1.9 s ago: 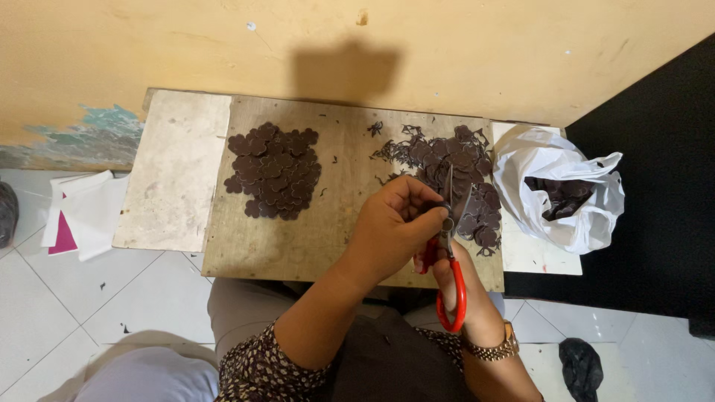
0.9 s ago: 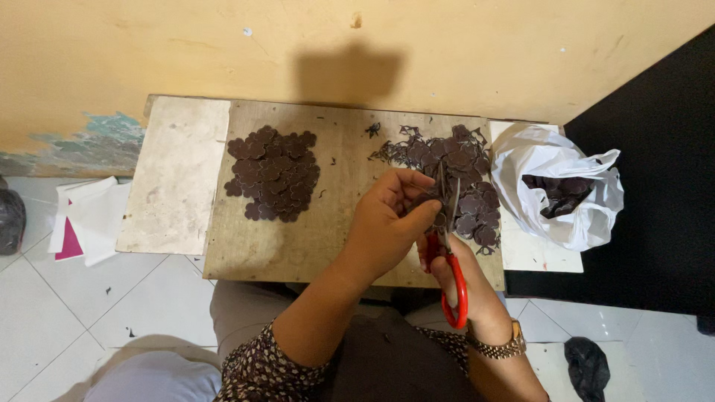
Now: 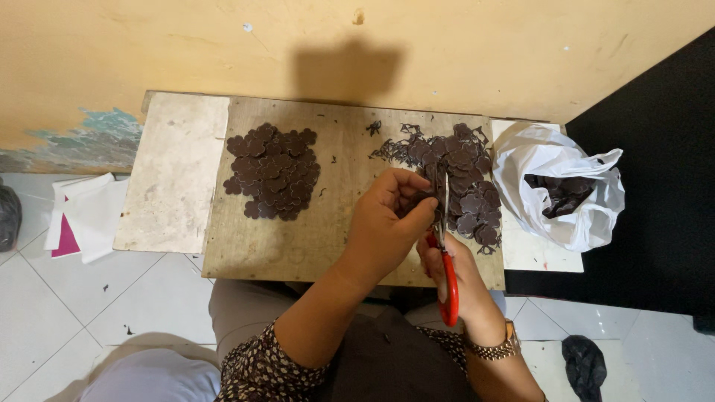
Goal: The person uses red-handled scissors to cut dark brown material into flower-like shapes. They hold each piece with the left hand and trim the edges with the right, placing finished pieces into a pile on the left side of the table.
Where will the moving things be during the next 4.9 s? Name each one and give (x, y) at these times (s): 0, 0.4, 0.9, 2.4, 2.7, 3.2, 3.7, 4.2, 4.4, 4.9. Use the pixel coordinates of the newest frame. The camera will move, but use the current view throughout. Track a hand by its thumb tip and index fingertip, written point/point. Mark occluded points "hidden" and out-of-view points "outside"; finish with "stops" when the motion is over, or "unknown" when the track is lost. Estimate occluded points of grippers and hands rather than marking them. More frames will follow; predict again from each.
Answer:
red-handled scissors: (441, 241) (446, 243) (464, 250) (503, 196) (509, 193) (438, 237) stops
dark brown flower-shaped piece: (430, 201) (437, 209) (453, 217) (433, 205) (429, 191) (425, 189) (430, 190) (428, 189) (423, 188) (423, 194)
left hand: (430, 203)/(426, 187) (440, 208)/(434, 195) (452, 217)/(450, 192) (449, 219)/(435, 187) (432, 204)/(436, 199) (429, 196)/(424, 193) (433, 198)/(425, 197) (432, 195)/(426, 198) (429, 194)/(422, 195) (429, 204)/(422, 200)
right hand: (431, 248)/(423, 257) (440, 261)/(415, 255) (457, 269)/(436, 260) (452, 205)/(453, 202) (455, 198)/(462, 191) (407, 253)/(404, 238) (434, 245)/(408, 244) (436, 240)/(408, 248) (433, 241)/(410, 245) (430, 256)/(414, 253)

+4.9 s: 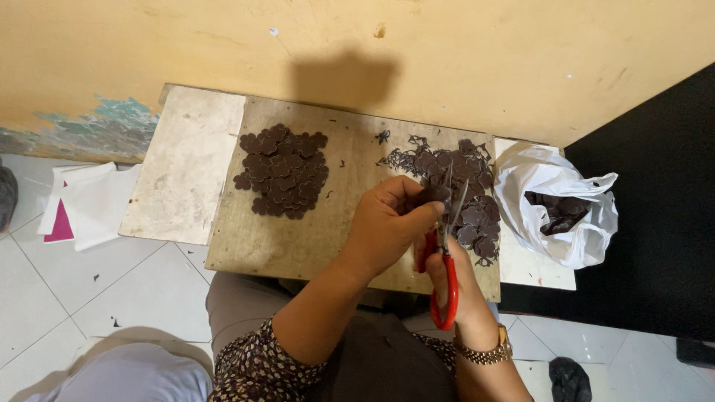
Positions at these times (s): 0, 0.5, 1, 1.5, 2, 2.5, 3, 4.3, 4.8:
left hand: (437, 209)/(431, 205) (433, 200)/(433, 202) (436, 206)/(432, 204) (434, 205)/(429, 203) (433, 203)/(426, 183) (434, 202)/(434, 193) (439, 211)/(433, 203) (423, 208)/(407, 199) (422, 208)/(401, 199)
right hand: (436, 258)/(418, 256) (441, 260)/(422, 260) (443, 259)/(422, 266) (420, 265)/(409, 257) (436, 255)/(411, 252) (439, 257)/(410, 250) (439, 259)/(415, 251) (430, 266)/(434, 270) (434, 265)/(431, 269)

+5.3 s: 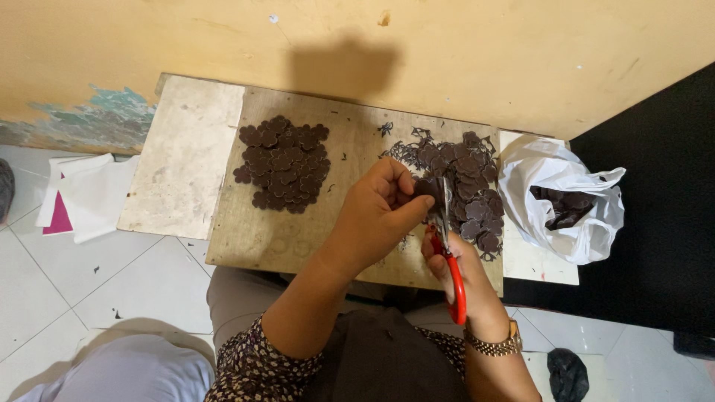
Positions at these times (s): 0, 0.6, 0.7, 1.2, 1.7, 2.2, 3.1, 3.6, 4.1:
red-handled scissors: (447, 245) (437, 245) (435, 244) (431, 244) (424, 243) (425, 240) (450, 241) (460, 251) (457, 255)
dark brown flower-shaped piece: (427, 192) (429, 185) (426, 184) (423, 184) (420, 183) (419, 178) (441, 196) (454, 209) (449, 211)
left hand: (428, 201)/(407, 194) (419, 193)/(418, 194) (416, 193)/(419, 192) (418, 192)/(426, 182) (416, 191)/(423, 180) (414, 184)/(418, 178) (439, 206)/(441, 203) (450, 218)/(450, 214) (447, 226)/(449, 212)
right hand: (430, 254)/(433, 263) (414, 257)/(415, 250) (412, 259)/(414, 250) (404, 259)/(409, 248) (391, 263)/(403, 249) (394, 262)/(403, 243) (432, 257)/(423, 251) (435, 263)/(434, 256) (442, 282)/(428, 244)

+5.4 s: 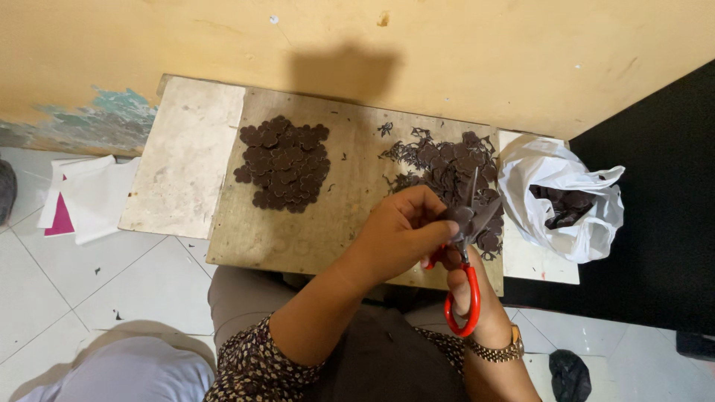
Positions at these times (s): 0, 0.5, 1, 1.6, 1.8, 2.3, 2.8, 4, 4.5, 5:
red-handled scissors: (464, 250) (470, 246) (469, 248) (464, 249) (461, 247) (457, 244) (454, 239) (451, 244) (452, 245) (450, 250)
dark brown flower-shaped piece: (457, 220) (463, 217) (457, 214) (449, 210) (444, 206) (432, 199) (427, 194) (437, 198) (436, 198) (433, 203)
left hand: (454, 227)/(444, 222) (461, 227)/(449, 230) (451, 219)/(446, 219) (443, 212)/(437, 212) (439, 208)/(436, 208) (441, 203)/(438, 201) (435, 202)/(432, 198) (442, 204)/(439, 194) (442, 205)/(439, 195) (435, 216)/(431, 181)
right hand: (469, 285)/(426, 251) (466, 268)/(435, 250) (467, 268)/(441, 253) (455, 259)/(442, 261) (447, 249)/(439, 257) (442, 247)/(434, 255) (451, 255)/(431, 259) (434, 260)/(427, 255) (442, 253)/(433, 262) (442, 267)/(431, 262)

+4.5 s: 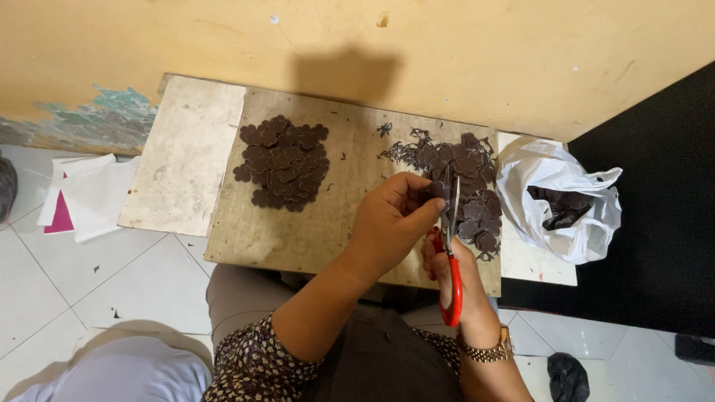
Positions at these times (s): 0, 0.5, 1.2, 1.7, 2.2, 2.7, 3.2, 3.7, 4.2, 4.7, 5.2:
dark brown flower-shaped piece: (433, 198) (430, 202) (428, 204) (433, 206) (443, 212) (448, 221) (450, 220) (450, 220) (447, 216) (446, 215) (442, 212)
left hand: (439, 204)/(436, 194) (432, 215)/(428, 180) (430, 214)/(421, 175) (431, 217)/(422, 183) (443, 218)/(437, 213) (450, 230)/(445, 229) (452, 224)/(445, 227) (446, 222)/(445, 223) (444, 215)/(443, 212) stops
right hand: (438, 252)/(430, 262) (438, 266)/(428, 262) (437, 266)/(437, 268) (438, 273)/(429, 270) (447, 276)/(423, 264) (447, 266)/(421, 253) (451, 260)/(426, 260) (451, 262)/(421, 256) (449, 267)/(425, 261) (448, 257)/(425, 254) (445, 253)/(429, 258)

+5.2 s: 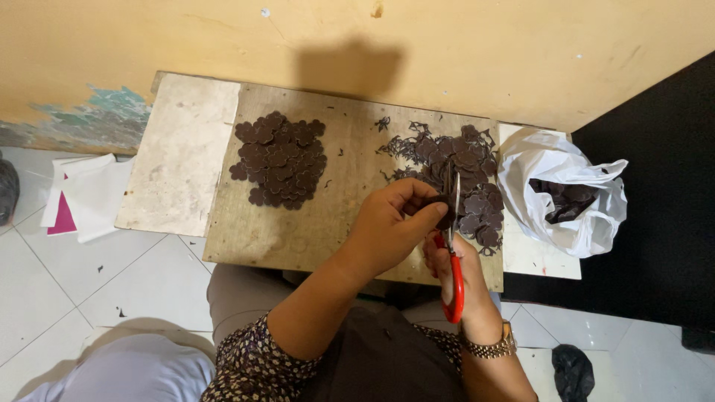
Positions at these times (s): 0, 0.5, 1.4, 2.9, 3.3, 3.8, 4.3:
dark brown flower-shaped piece: (440, 209) (432, 207) (429, 201) (333, 187) (284, 188) hidden hidden
left hand: (441, 210)/(439, 204) (434, 207)/(435, 202) (433, 204)/(428, 192) (334, 176)/(326, 170) (301, 186)/(255, 158) (317, 172)/(264, 145) (340, 182)/(300, 145)
right hand: (444, 251)/(428, 255) (439, 249)/(428, 259) (438, 246)/(430, 257) (429, 218)/(421, 242) stops

